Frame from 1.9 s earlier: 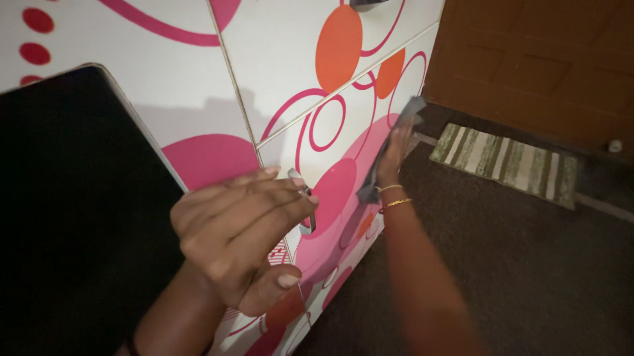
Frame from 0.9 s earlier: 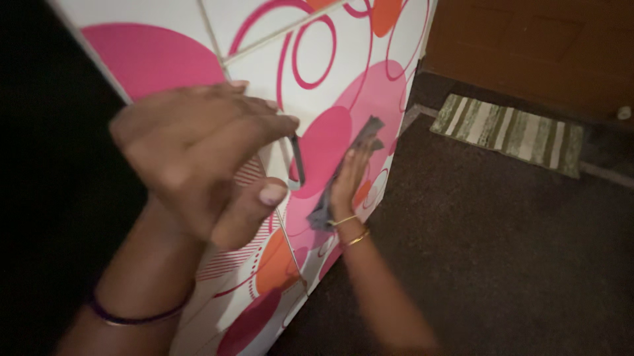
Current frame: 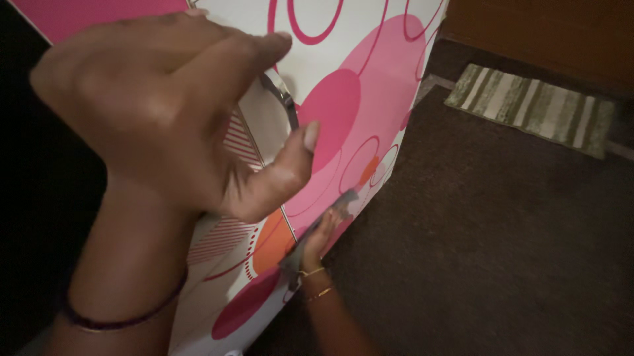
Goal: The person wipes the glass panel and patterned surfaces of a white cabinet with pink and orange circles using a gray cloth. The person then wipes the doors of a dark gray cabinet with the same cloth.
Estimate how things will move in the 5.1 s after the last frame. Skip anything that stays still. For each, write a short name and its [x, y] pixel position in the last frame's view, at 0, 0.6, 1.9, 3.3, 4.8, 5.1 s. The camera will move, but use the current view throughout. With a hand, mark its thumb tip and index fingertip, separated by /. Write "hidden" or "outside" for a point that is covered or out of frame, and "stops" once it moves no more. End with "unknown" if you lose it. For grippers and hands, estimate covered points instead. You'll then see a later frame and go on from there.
gray cloth: [317, 229] [319, 266] [342, 175] [364, 162] [374, 223] [350, 239]
left hand: [282, 105]/[268, 48] [281, 108]/[268, 48] [294, 123]/[251, 38] [311, 138]/[271, 31] [301, 201]/[263, 74] [297, 158]/[285, 44]
right hand: [330, 215]/[343, 203] [343, 240]/[330, 225] [361, 147]/[375, 136] [382, 131]/[401, 113] [391, 196]/[385, 193] [370, 220]/[360, 215]

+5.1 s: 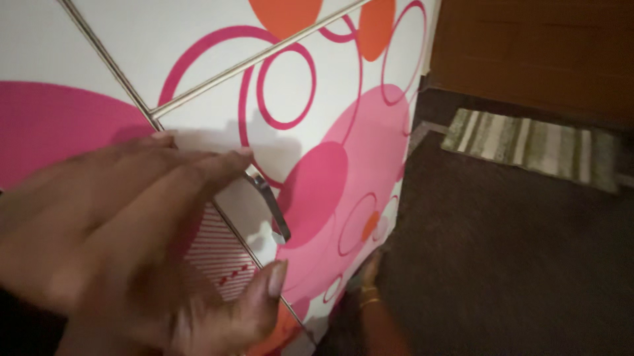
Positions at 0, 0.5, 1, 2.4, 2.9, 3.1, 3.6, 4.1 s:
gray cloth: [357, 282] [371, 277] [395, 269] hidden hidden hidden hidden hidden
left hand: [249, 250]/[226, 150] [278, 178]/[261, 126] [255, 205]/[248, 163] unknown
right hand: [374, 260]/[365, 255] [384, 273]/[368, 265] [444, 255]/[414, 241] outside unknown

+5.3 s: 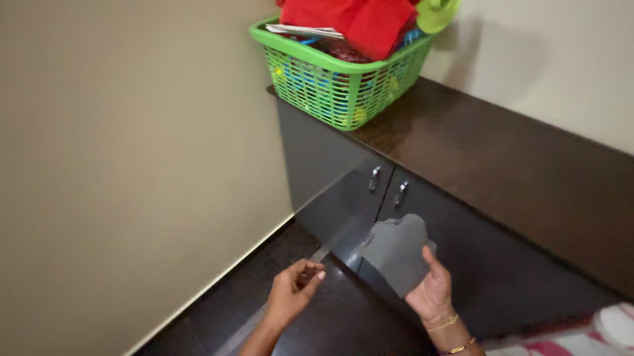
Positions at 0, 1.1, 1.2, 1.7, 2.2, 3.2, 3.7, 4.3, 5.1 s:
gray cloth: [398, 251] [421, 244] [410, 246] [415, 269] [431, 240] [401, 176] [431, 183] [442, 156] [458, 147]
left hand: [321, 274]/[321, 269] [360, 232]/[364, 230] [358, 227]/[362, 224] [371, 229]/[381, 229] [395, 239]/[388, 229] [352, 169]/[375, 144] [353, 156]/[376, 139] [357, 163]/[373, 142] [362, 169]/[379, 146]
right hand: [428, 248]/[405, 236] [434, 246]/[427, 239] [422, 246]/[409, 247] [399, 262]/[385, 250] [405, 226]/[420, 223] [376, 181]/[402, 168] [416, 188]/[436, 175] [428, 174]/[435, 152] [444, 154]/[458, 126]

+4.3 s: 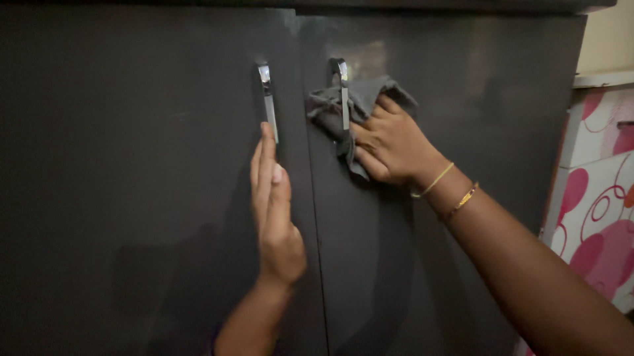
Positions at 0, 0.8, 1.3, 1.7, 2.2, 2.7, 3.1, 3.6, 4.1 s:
gray cloth: [359, 114] [385, 60] [409, 57] [440, 50] [482, 45] [518, 42] [555, 33] [596, 37] [601, 53]
left hand: [271, 172]/[267, 127] [291, 172]/[282, 127] [362, 203]/[350, 144] [360, 207]/[346, 159] [359, 214]/[345, 161] [357, 221]/[341, 154] [363, 214]/[346, 150] stops
right hand: [359, 154]/[343, 122] [375, 82]/[362, 42] [389, 66]/[386, 22] [420, 61]/[427, 8] [466, 53]/[480, 15] [509, 49]/[527, 19] [546, 35]/[561, 7] [587, 28]/[588, 10] [581, 49]/[595, 28]

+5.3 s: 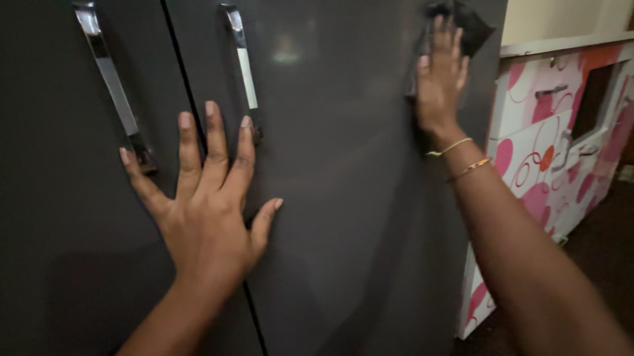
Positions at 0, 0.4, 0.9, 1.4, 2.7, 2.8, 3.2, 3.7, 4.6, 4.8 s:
gray cloth: [448, 47] [412, 63] [360, 77] [298, 98] [272, 170] [272, 169] [278, 198] [356, 137] [423, 146] [383, 144]
left hand: [279, 201]/[246, 129] [271, 206]/[239, 133] [269, 217]/[238, 130] [267, 223]/[237, 129] [275, 303]/[240, 232] [277, 312]/[244, 242] [279, 315]/[253, 252] [272, 329]/[269, 273] [274, 326]/[268, 270] [271, 333]/[269, 270]
right hand: [422, 57]/[440, 19] [382, 77]/[399, 35] [329, 102]/[339, 52] [263, 135]/[257, 79] [240, 214]/[230, 162] [240, 212]/[230, 159] [254, 235]/[243, 190] [332, 158]/[343, 114] [408, 139]/[428, 118] [361, 157]/[376, 121]

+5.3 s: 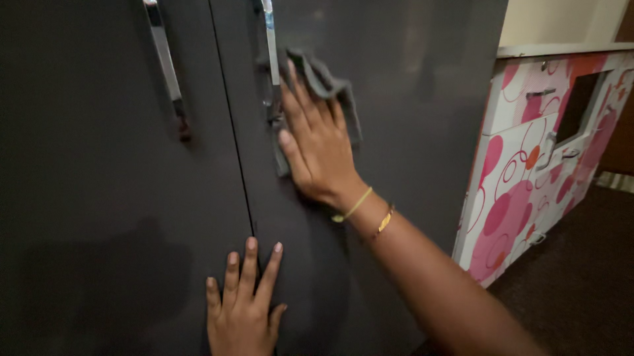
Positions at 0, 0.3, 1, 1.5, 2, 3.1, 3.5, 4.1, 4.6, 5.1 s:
gray cloth: [312, 107] [332, 70] [442, 62] [485, 52] [497, 68] [463, 118] [417, 129] [341, 165] [302, 207] [308, 255]
left hand: [282, 307]/[280, 251] [283, 305]/[281, 253] [286, 305]/[267, 263] [288, 311]/[261, 267] [286, 317]/[260, 272] [283, 324]/[271, 277] [282, 340]/[279, 283] [267, 336]/[269, 265] [261, 337]/[262, 276] [266, 338]/[266, 280]
right hand: [285, 133]/[285, 79] [310, 100]/[316, 47] [429, 65]/[446, 31] [476, 52]/[495, 23] [487, 66]/[504, 45] [450, 126]/[465, 97] [398, 146]/[413, 110] [314, 191]/[322, 148] [281, 237]/[272, 201] [287, 281]/[277, 252]

